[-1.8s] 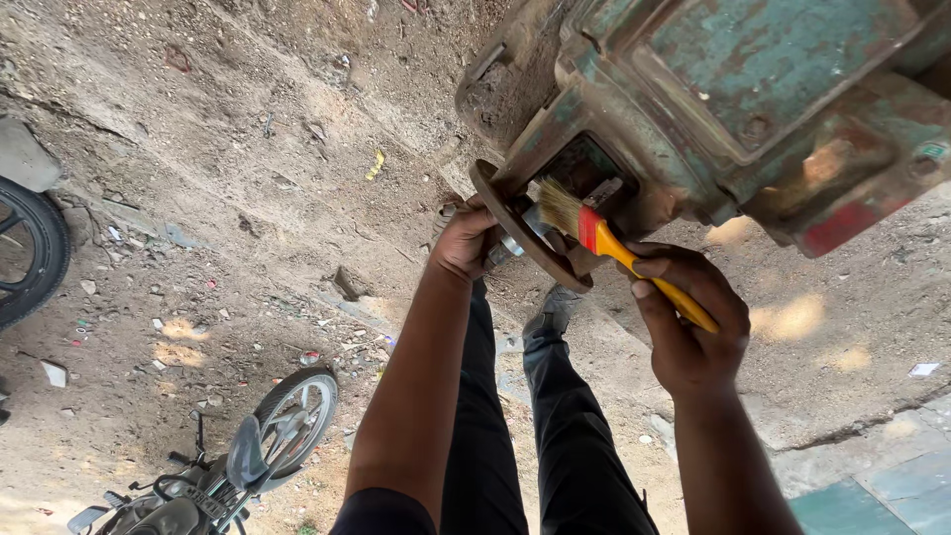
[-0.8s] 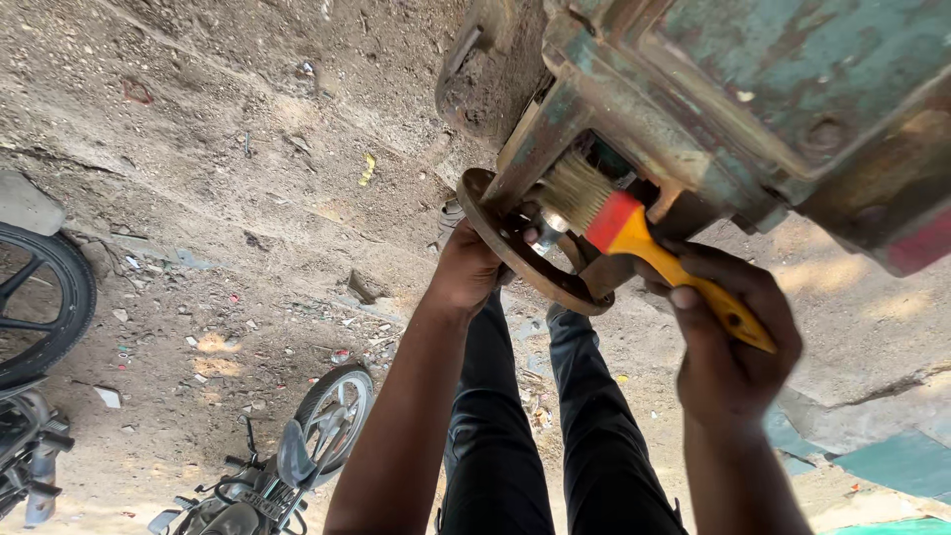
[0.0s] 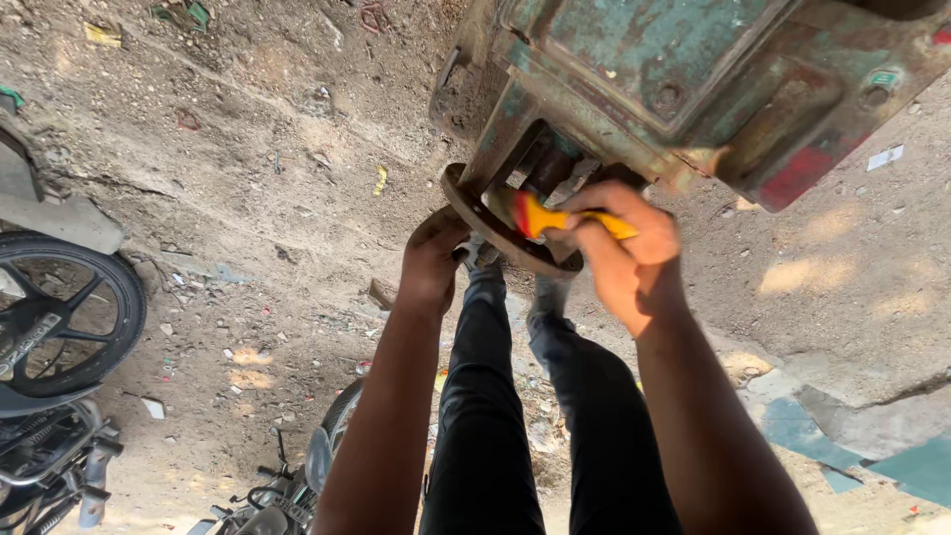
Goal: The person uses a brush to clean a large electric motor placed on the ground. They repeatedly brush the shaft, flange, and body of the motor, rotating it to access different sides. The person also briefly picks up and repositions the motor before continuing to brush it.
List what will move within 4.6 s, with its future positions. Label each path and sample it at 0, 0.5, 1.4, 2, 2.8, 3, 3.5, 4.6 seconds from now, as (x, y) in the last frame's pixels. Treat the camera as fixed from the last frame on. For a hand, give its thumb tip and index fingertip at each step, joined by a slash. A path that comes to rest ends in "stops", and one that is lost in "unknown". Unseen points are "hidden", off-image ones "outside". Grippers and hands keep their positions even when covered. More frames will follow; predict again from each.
paintbrush with yellow handle and red band: (553, 218) (552, 225) (551, 191) (562, 179) (551, 225) (544, 214) (618, 196) (508, 228)
left hand: (462, 224)/(467, 208) (410, 241)/(417, 234) (438, 258)/(444, 250) (452, 244)/(458, 241) (486, 251)/(492, 247) (481, 252)/(489, 251) (487, 258)/(491, 253) (510, 244)/(513, 223)
right hand: (578, 215)/(569, 204) (572, 222)/(566, 206) (585, 235)/(580, 220) (601, 236)/(603, 219) (584, 270)/(583, 260) (579, 270)/(577, 257) (678, 236)/(703, 201) (561, 239)/(492, 212)

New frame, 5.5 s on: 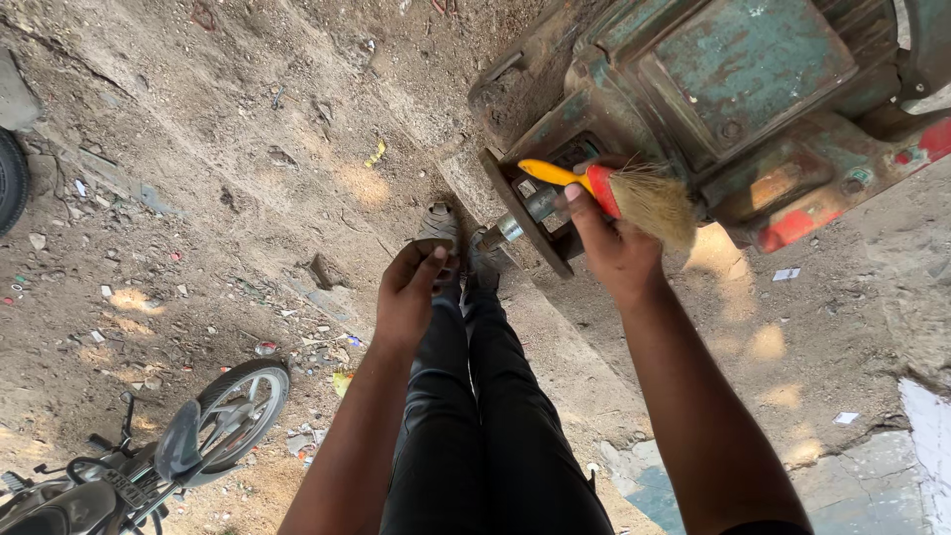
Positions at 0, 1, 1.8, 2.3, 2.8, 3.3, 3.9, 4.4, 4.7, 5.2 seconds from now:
paintbrush with yellow handle and red band: (597, 186) (572, 222) (565, 219) (567, 223) (576, 208) (647, 234) (673, 274) (569, 241) (591, 185) (583, 197)
left hand: (439, 251)/(448, 248) (462, 255)/(467, 251) (512, 234)/(495, 212) (536, 234)/(502, 211) (538, 235)/(501, 212) (543, 231)/(505, 213) (547, 232)/(509, 216) (551, 235)/(509, 211) (553, 238)/(510, 211) (552, 242)/(513, 218)
right hand: (580, 196)/(588, 179) (552, 223)/(559, 211) (549, 222)/(558, 199) (550, 226)/(557, 204) (553, 211)/(553, 197) (623, 255)/(631, 233) (680, 293)/(696, 275) (578, 270)/(588, 249) (604, 191)/(622, 180) (584, 225)/(585, 207)

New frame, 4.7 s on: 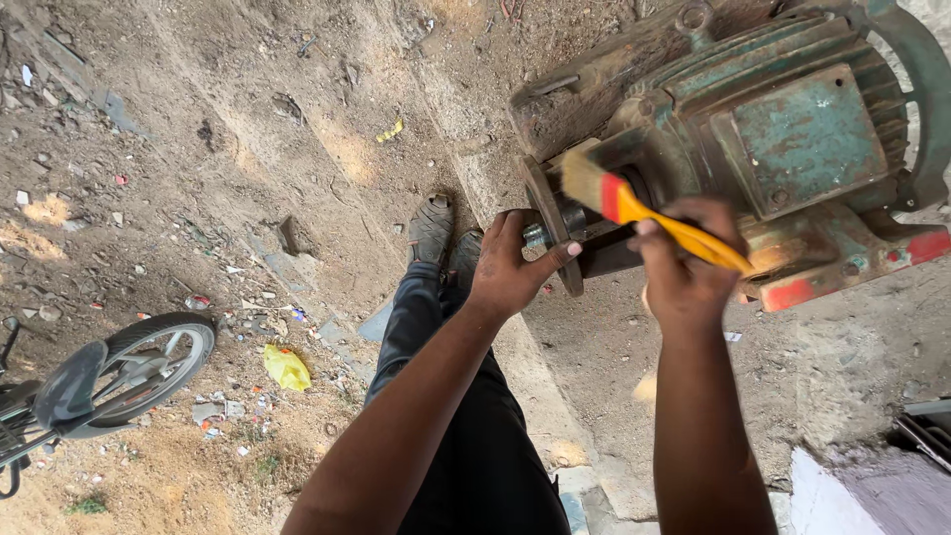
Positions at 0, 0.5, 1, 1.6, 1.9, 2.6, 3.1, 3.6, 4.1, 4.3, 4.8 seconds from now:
paintbrush with yellow handle and red band: (636, 213) (625, 222) (603, 218) (592, 173) (585, 203) (568, 216) (569, 362) (630, 306) (578, 236) (590, 229) (440, 281)
left hand: (579, 252)/(538, 217) (577, 255)/(539, 224) (573, 249)/(540, 220) (392, 268)/(380, 253) (405, 278)/(396, 266) (401, 286)/(392, 277) (510, 249)/(491, 186) (516, 256)/(497, 231) (505, 265)/(490, 245) (495, 256)/(490, 249) (604, 100)/(628, 63)
right hand: (647, 221)/(665, 215) (619, 247)/(625, 231) (599, 235)/(620, 224) (579, 213)/(595, 197) (591, 223)/(598, 213) (599, 233)/(591, 220) (580, 375)/(581, 360) (612, 335)/(634, 316) (566, 259)/(580, 233) (582, 250)/(598, 233) (420, 312)/(440, 296)

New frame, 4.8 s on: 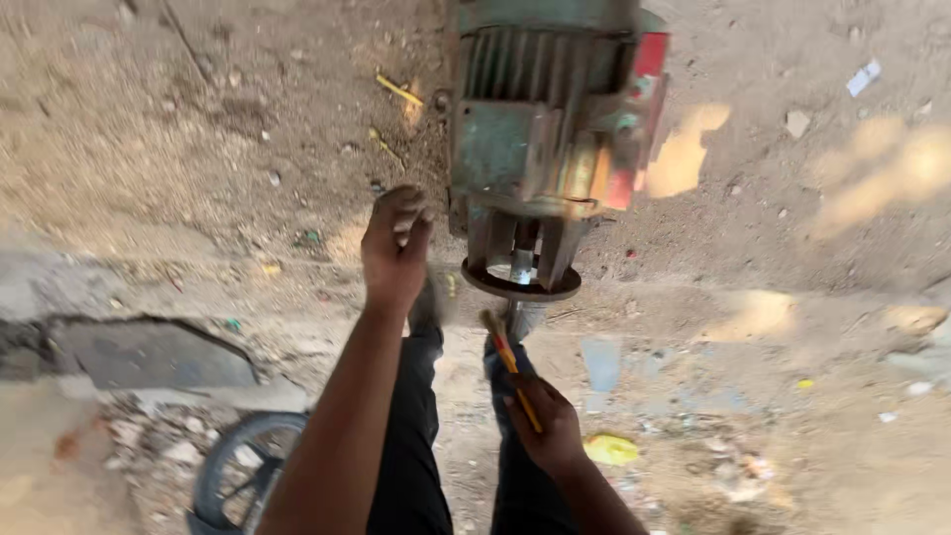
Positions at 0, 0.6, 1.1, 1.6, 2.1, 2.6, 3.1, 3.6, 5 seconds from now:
paintbrush with yellow handle and red band: (510, 366) (487, 278) (492, 304) (492, 337) (485, 281) (473, 242) (482, 237) stops
left hand: (434, 220)/(421, 194) (561, 181)/(560, 127) (559, 162)/(552, 122) (545, 135)/(533, 103) (530, 132)/(528, 98) (530, 125)/(521, 110) (536, 135)/(526, 106) (540, 135)/(527, 115) (560, 135)/(545, 90)
right hand: (517, 394)/(519, 373) (469, 306)/(482, 291) (474, 316)/(492, 293) (491, 348)/(494, 331) (482, 327)/(485, 295) (480, 284)/(481, 254) (487, 276)/(488, 257) (477, 270)/(488, 250) (495, 273)/(486, 257)

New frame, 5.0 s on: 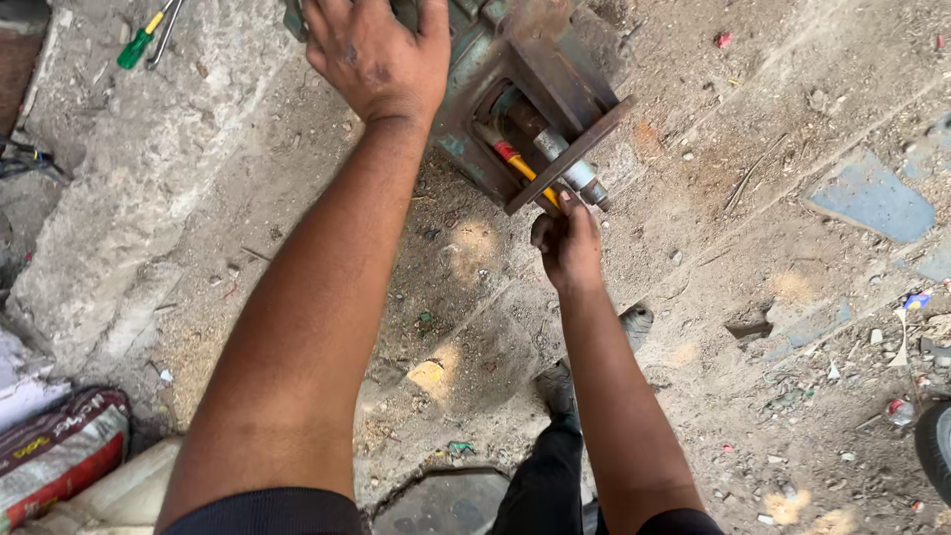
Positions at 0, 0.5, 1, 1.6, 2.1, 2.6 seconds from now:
paintbrush with yellow handle and red band: (522, 166) (521, 165) (536, 162) (542, 159) (589, 203) (533, 170)
right hand: (566, 187)/(547, 183) (553, 181)/(548, 172) (553, 177)/(568, 171) (562, 185)/(567, 174) (574, 192)/(586, 175) (560, 188)/(554, 186)

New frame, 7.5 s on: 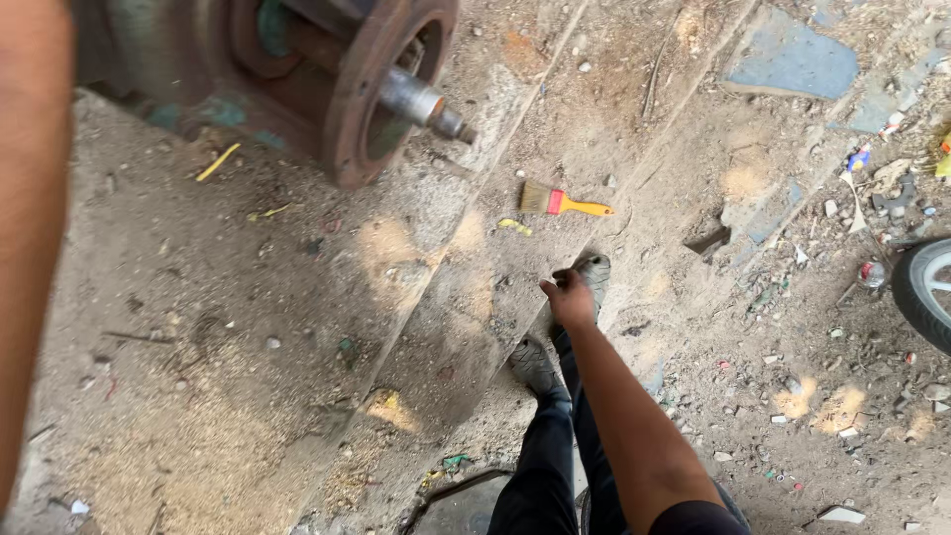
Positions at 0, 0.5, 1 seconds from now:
paintbrush with yellow handle and red band: (565, 204) (564, 207) (614, 266)
right hand: (531, 268)/(549, 258) (565, 211)/(566, 194) (616, 274)/(617, 265)

